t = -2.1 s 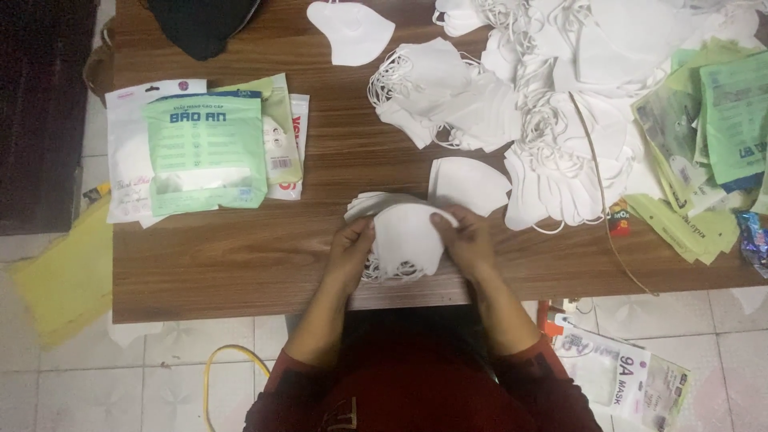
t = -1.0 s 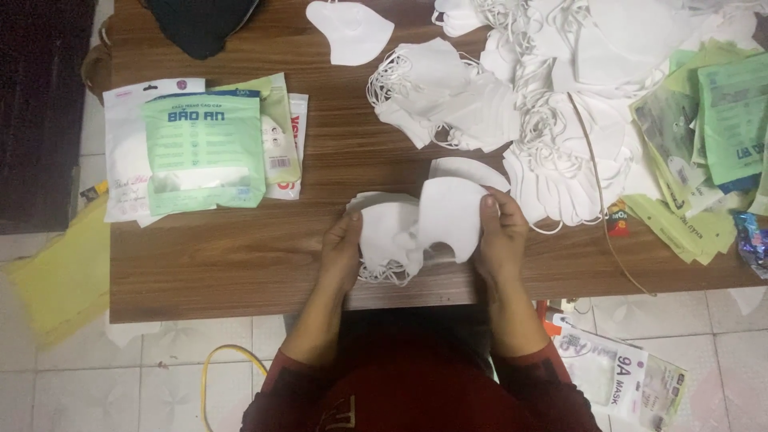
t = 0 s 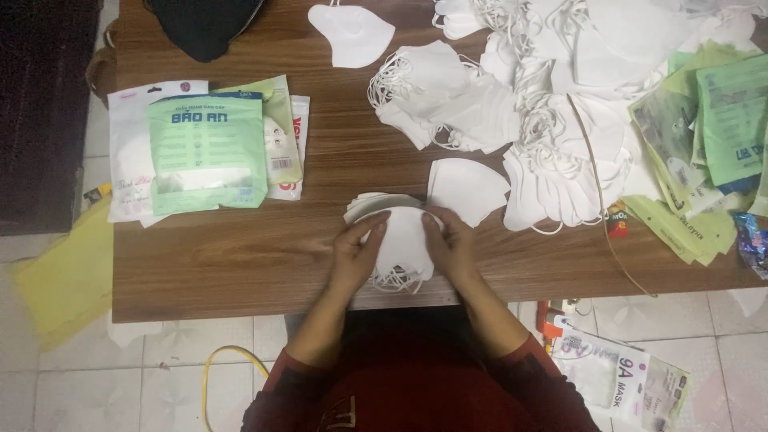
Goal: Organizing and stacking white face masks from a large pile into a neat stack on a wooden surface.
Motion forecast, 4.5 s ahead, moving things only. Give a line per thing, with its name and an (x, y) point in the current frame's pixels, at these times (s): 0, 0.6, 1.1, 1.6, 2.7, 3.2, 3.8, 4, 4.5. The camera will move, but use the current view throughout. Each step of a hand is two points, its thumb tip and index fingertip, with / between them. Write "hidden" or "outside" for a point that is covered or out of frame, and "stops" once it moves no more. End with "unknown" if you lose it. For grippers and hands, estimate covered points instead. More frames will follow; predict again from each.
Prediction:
stack of white face masks: (402, 244) (384, 229) (385, 232) (389, 231) (386, 239) (391, 227) (398, 232) stops
white face mask: (468, 187) (461, 190) (462, 191) (479, 187) (390, 233) hidden hidden hidden hidden
white face mask: hidden hidden hidden hidden (462, 189) (471, 192) (450, 219) (441, 202) (435, 201)
left hand: (384, 226)/(389, 215) (353, 224)/(351, 196) (353, 230)/(352, 213) (357, 221)/(365, 211) (344, 219)/(356, 212) (366, 219)/(364, 240) (379, 225)/(382, 237) (373, 230)/(383, 242) (379, 231)/(388, 234)
right hand: (424, 216)/(421, 208) (471, 201)/(499, 163) (473, 197)/(491, 183) (513, 189)/(513, 182) (478, 196)/(501, 168) (492, 189)/(500, 182) (455, 214)/(459, 197) (452, 201)/(456, 189) (453, 198)/(461, 187)

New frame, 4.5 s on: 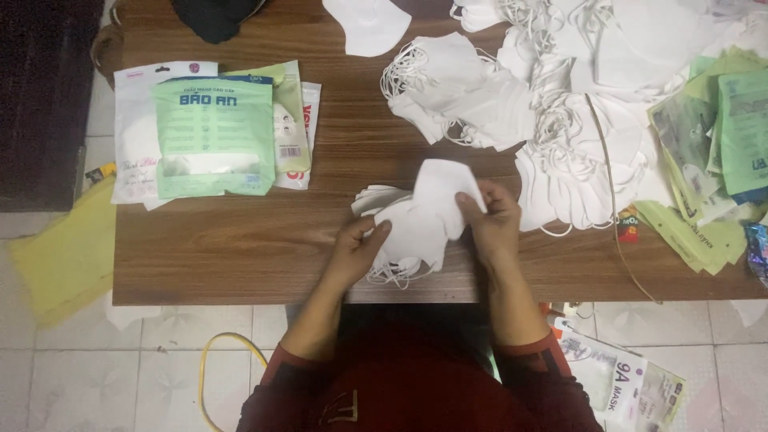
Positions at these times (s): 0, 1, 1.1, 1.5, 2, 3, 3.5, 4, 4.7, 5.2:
stack of white face masks: (406, 234) (413, 228) (413, 227) (398, 225) (332, 210) (404, 221) (401, 219) (402, 223) (396, 228) (402, 234)
stack of white face masks: (374, 199) (374, 199) (374, 199) (387, 207) (402, 215) (482, 192) (473, 205) (458, 215) stops
white face mask: (444, 198) (420, 232) (420, 232) hidden hidden hidden hidden hidden hidden hidden
white face mask: hidden hidden hidden hidden hidden hidden hidden (489, 192) (419, 228) (404, 232)
left hand: (386, 226)/(394, 230) (384, 230)/(390, 215) (385, 229)/(392, 215) (384, 224)/(362, 194) (323, 216)/(333, 208) (386, 221)/(384, 206) (380, 221)/(380, 209) (375, 216)/(386, 216) (359, 213)/(385, 217) (366, 215)/(385, 226)
right hand: (462, 196)/(471, 185) (428, 227)/(461, 177) (425, 230)/(457, 180) (411, 224)/(437, 180) (377, 262)/(370, 238) (479, 191)/(541, 163) (504, 187)/(527, 177) (525, 197)/(525, 189) (464, 213)/(460, 208) (431, 229)/(444, 207)

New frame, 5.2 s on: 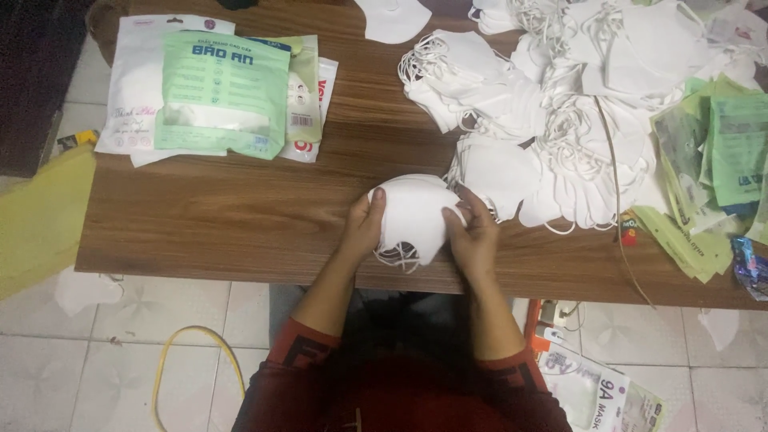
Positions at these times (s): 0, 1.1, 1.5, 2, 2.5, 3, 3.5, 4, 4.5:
white face mask: hidden (496, 164) (496, 164) (496, 163) (497, 163) (468, 198) (419, 220) hidden hidden
left hand: (379, 190)/(395, 207) (388, 200)/(394, 204) (384, 195)/(352, 163) (388, 200)/(394, 190) stops
right hand: (444, 211)/(459, 190) (501, 177)/(539, 151) (502, 182)/(540, 155) (509, 180)/(529, 170) (510, 182)/(531, 169) (491, 199)/(504, 189) (450, 213)/(467, 193) (500, 182)/(539, 155) (501, 184)/(536, 159)

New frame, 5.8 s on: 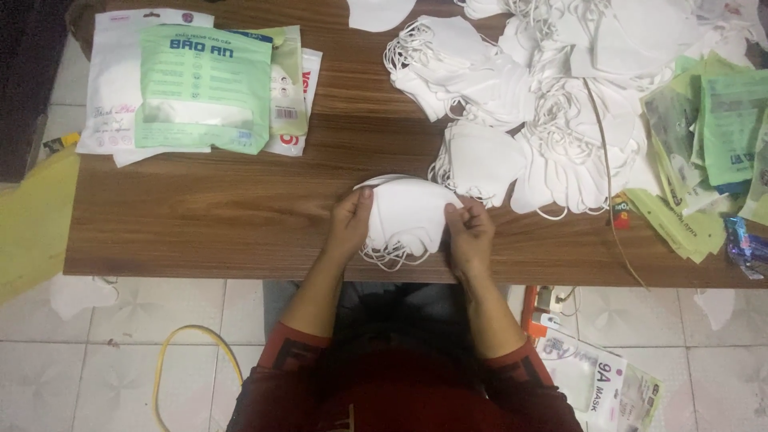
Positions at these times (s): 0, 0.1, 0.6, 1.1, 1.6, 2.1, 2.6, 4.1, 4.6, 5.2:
white face mask: (484, 157) (484, 157) (484, 157) (480, 158) (444, 195) (406, 215) hidden hidden hidden hidden
white face mask: hidden hidden hidden hidden hidden (484, 154) (479, 155) (408, 217) (400, 219) hidden
left hand: (365, 190)/(383, 204) (369, 190)/(383, 206) (371, 195)/(381, 191) (373, 194)/(381, 192) (377, 198)/(384, 188) (383, 198)/(387, 200) (380, 196)/(386, 198) (372, 189)/(383, 212) (372, 187)/(380, 218) (378, 192)/(383, 210)
right hand: (449, 203)/(450, 200) (442, 204)/(444, 201) (490, 171)/(517, 153) (497, 173)/(516, 155) (487, 183)/(490, 178) (435, 193)/(440, 186) (487, 174)/(518, 147) (424, 216)/(438, 206) (409, 218)/(425, 207) (472, 183)/(478, 178)

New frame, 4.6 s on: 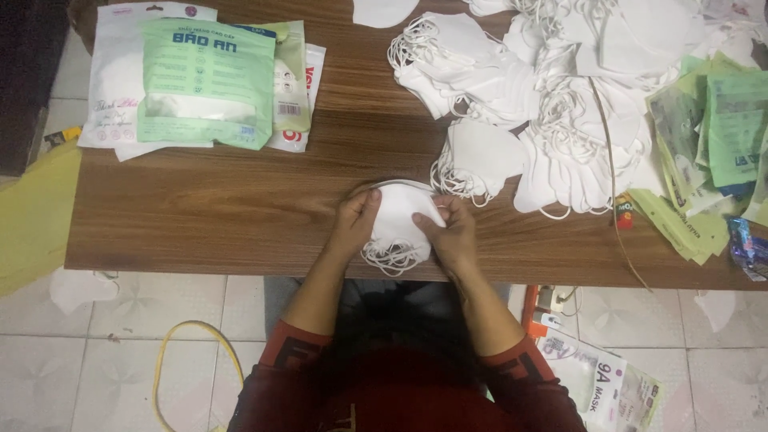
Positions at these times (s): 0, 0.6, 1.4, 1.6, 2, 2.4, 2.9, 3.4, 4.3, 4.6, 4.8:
white face mask: (486, 151) (486, 151) (466, 164) (417, 194) (404, 204) (409, 206) (435, 232) (400, 216) hidden hidden hidden
left hand: (377, 183)/(385, 214) (383, 188)/(388, 206) (383, 183)/(390, 199) (384, 188)/(392, 196) (378, 191)/(389, 195) (385, 196)/(393, 197) (383, 192)/(392, 197) (365, 183)/(387, 204) (382, 192)/(390, 201) stops
right hand: (414, 214)/(430, 203) (478, 179)/(485, 174) (479, 183)/(481, 177) (432, 212)/(432, 204) (410, 223)/(413, 205) (414, 206)/(432, 174) (452, 201)/(453, 197) (420, 197)/(420, 194) (466, 180)/(473, 161) (477, 170)/(479, 164) (502, 166)/(503, 161)

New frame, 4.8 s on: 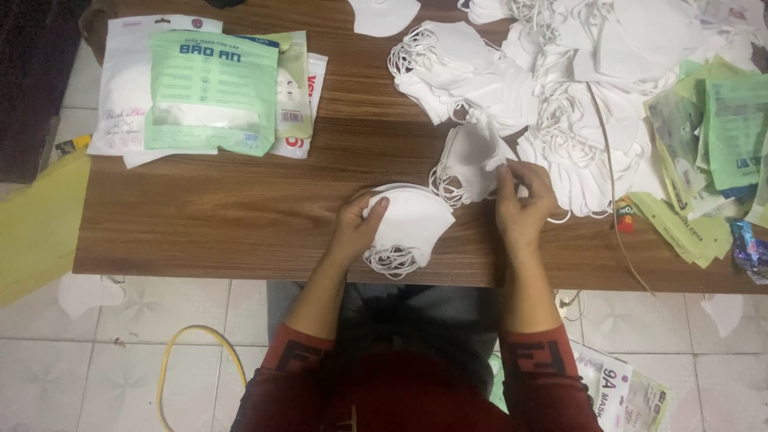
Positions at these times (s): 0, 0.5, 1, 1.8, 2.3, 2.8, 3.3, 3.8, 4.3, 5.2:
stack of white face masks: (408, 223) (397, 229) (404, 226) (405, 225) (393, 230) (404, 226) (406, 225) (405, 225) (396, 227) (408, 227)
white face mask: (482, 150) (411, 208) (411, 214) hidden hidden hidden hidden hidden hidden hidden
white face mask: hidden (483, 156) (483, 156) (470, 168) (410, 211) (410, 215) hidden hidden hidden hidden
white face mask: hidden hidden hidden hidden (483, 157) (483, 157) (477, 153) (475, 161) (412, 211) (415, 218)
left hand: (386, 197)/(394, 199) (383, 199)/(389, 197) (383, 199)/(389, 196) (382, 198)/(390, 199) (369, 191)/(387, 200) (379, 196)/(390, 194) (379, 195)/(388, 194) (379, 195)/(387, 195) (370, 189)/(388, 200) (384, 198)/(391, 196)
right hand: (503, 169)/(504, 165) (413, 229)/(413, 221) (449, 195)/(449, 193) (491, 185)/(488, 178) (413, 240)/(408, 226) (446, 204)/(445, 195) (467, 179)/(469, 168) (480, 183)/(475, 177) (413, 243)/(406, 235) (468, 188)/(469, 175)

